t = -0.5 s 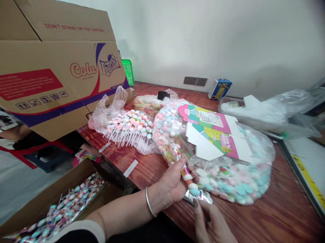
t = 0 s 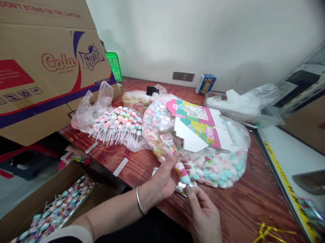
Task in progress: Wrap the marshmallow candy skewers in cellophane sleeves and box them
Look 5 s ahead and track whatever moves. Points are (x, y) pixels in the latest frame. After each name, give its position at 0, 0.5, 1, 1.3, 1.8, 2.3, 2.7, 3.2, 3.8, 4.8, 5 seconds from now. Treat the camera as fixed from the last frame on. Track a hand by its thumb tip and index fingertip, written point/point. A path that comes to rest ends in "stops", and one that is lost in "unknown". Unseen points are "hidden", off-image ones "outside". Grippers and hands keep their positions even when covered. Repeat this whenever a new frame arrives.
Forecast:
printed cellophane sleeve: (174, 155) (176, 158) (172, 162) (176, 161) (174, 162) (177, 164) (178, 163) (178, 165) (178, 164) (184, 164) (184, 166)
left hand: (179, 154)/(181, 157) (184, 156)/(186, 160) (176, 150)/(176, 153) (184, 155)/(181, 163) (177, 150)/(177, 154) (172, 145)/(176, 153) (186, 156)/(185, 158) (181, 152)/(185, 158) (182, 154)/(185, 160) (201, 178)/(209, 183) (200, 176)/(210, 180)
right hand: (186, 187)/(182, 187) (187, 196)/(180, 195) (188, 198)/(183, 203) (187, 196)/(185, 193) (192, 195)/(187, 204) (195, 198)/(188, 204) (195, 200)/(192, 205) (195, 200)/(190, 210) (194, 200)/(190, 211) (197, 190)/(191, 194) (198, 191)/(197, 188)

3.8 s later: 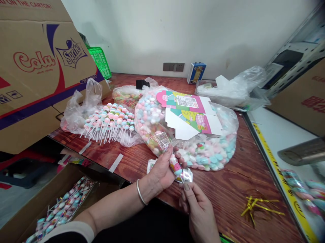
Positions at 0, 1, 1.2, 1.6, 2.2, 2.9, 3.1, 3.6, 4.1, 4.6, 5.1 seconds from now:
marshmallow candy skewer: (173, 162) (177, 156) (177, 158) (191, 160) (192, 160) (202, 167) (195, 158) (199, 160) (193, 159) (186, 152) (186, 151)
printed cellophane sleeve: (169, 154) (175, 153) (175, 155) (190, 158) (191, 158) (202, 164) (194, 156) (202, 160) (196, 158) (189, 150) (188, 148)
gold twist tie: hidden hidden hidden hidden hidden hidden hidden hidden (184, 163) (177, 161) (179, 160)
left hand: (172, 144)/(176, 149) (190, 164)/(198, 168) (189, 162)/(199, 165) (201, 172)/(209, 170) (197, 174)/(199, 170) (206, 179)/(206, 183) (199, 169)/(200, 174) (192, 163)/(192, 164) (179, 162)/(184, 156) (174, 159)/(178, 156) (181, 157)/(180, 158)
right hand: (185, 185)/(183, 196) (188, 176)/(183, 180) (189, 177)/(189, 174) (199, 181)/(197, 171) (195, 184)/(188, 178) (229, 191)/(219, 192) (265, 179)/(254, 173) (252, 163)/(253, 161) (186, 168)/(183, 172) (178, 163)/(178, 165) (182, 162)/(187, 155)

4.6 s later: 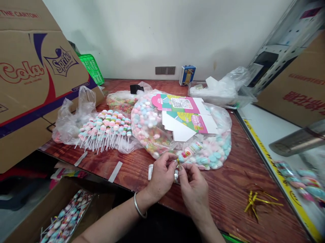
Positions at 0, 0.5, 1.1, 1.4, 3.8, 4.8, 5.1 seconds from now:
marshmallow candy skewer: (186, 154) (186, 153) (188, 154) (184, 150) (65, 203) hidden hidden
printed cellophane sleeve: (189, 152) (188, 150) (190, 152) (186, 148) (66, 201) hidden hidden
printed cellophane sleeve: hidden hidden hidden hidden (163, 173) (177, 175) (188, 176)
left hand: (175, 163)/(179, 159) (182, 159)/(180, 161) (179, 164)/(182, 156) (176, 159)/(180, 163) (75, 194)/(66, 199) (176, 183)/(179, 168) (177, 183)/(178, 167)
right hand: (179, 166)/(179, 168) (183, 164)/(187, 156) (183, 165)/(183, 168) (180, 165)/(179, 165) (175, 173)/(173, 169) (181, 177)/(179, 174) (201, 182)/(195, 176)

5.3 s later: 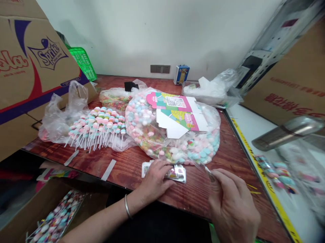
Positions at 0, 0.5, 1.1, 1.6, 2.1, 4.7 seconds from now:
printed cellophane sleeve: (206, 171) (189, 166) (175, 167) (170, 161) (146, 153) (157, 156)
left hand: (178, 185)/(179, 168) (183, 161)/(179, 160) (176, 158)/(169, 164) (168, 153)/(164, 159) (142, 146)/(141, 152) (160, 141)/(158, 144)
right hand: (214, 178)/(210, 170) (196, 172)/(199, 161) (189, 168)/(184, 180) (182, 169)/(180, 164) (158, 155)/(155, 154) unknown

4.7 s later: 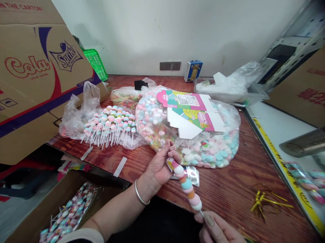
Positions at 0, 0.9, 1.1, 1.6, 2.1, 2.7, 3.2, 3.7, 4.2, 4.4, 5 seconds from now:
printed cellophane sleeve: (169, 157) (174, 159) (173, 157) (175, 159) (175, 155) (176, 156) (172, 154) (178, 155) (176, 157) (178, 156) (179, 155)
marshmallow candy skewer: hidden (185, 177) (183, 176) (183, 172) (178, 162) (179, 162) (178, 164) (181, 162) (179, 163) (180, 161) (182, 162)
left hand: (172, 142)/(169, 145) (177, 143)/(175, 148) (178, 144)/(174, 149) (179, 144)/(177, 149) (183, 151)/(185, 156) (184, 153)/(189, 160) (178, 146)/(180, 152) (184, 153)/(189, 160) (179, 148)/(183, 157) (185, 152)/(188, 163) (178, 146)/(185, 155)

